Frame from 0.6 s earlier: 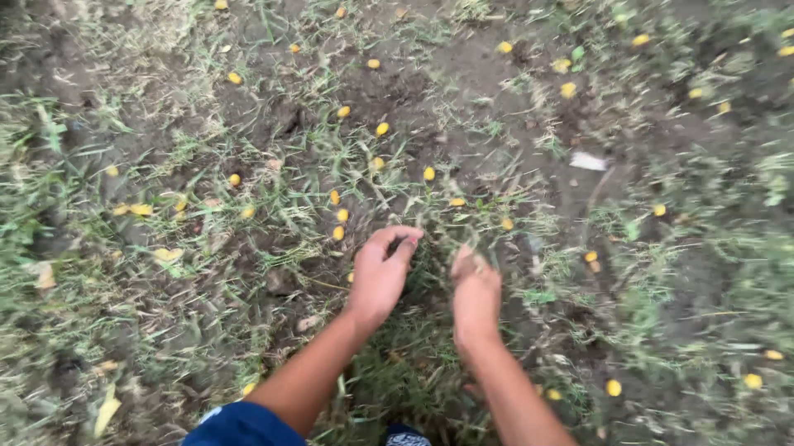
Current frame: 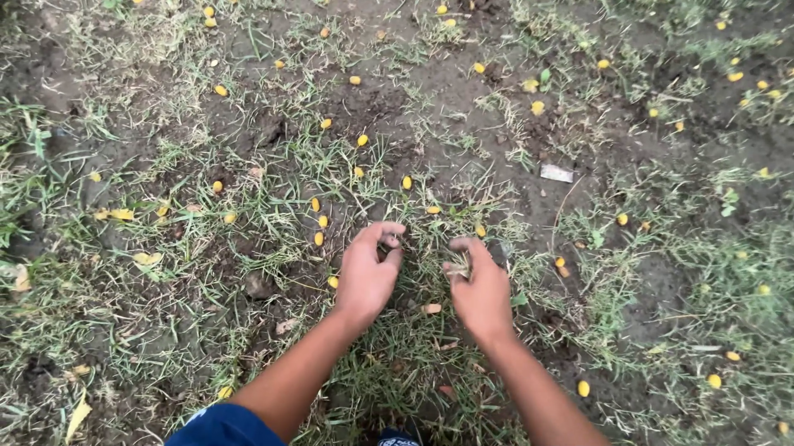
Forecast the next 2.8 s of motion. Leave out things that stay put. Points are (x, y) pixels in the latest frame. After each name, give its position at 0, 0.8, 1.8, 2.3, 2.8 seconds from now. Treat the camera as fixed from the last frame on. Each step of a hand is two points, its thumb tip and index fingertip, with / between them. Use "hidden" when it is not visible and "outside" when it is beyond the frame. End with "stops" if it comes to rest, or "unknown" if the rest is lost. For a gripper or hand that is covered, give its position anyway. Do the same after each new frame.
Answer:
small bunch of grass blades: (458, 268) (426, 238) (437, 283) (489, 260) (429, 264)
left hand: (396, 253)/(400, 230) (386, 234)/(390, 211) (401, 243)/(417, 225) (378, 257)/(385, 250) (374, 248)/(382, 246)
right hand: (449, 265)/(453, 248) (417, 230)/(408, 217) (434, 275)/(432, 282) (491, 261)/(491, 257) (422, 271)/(425, 259)

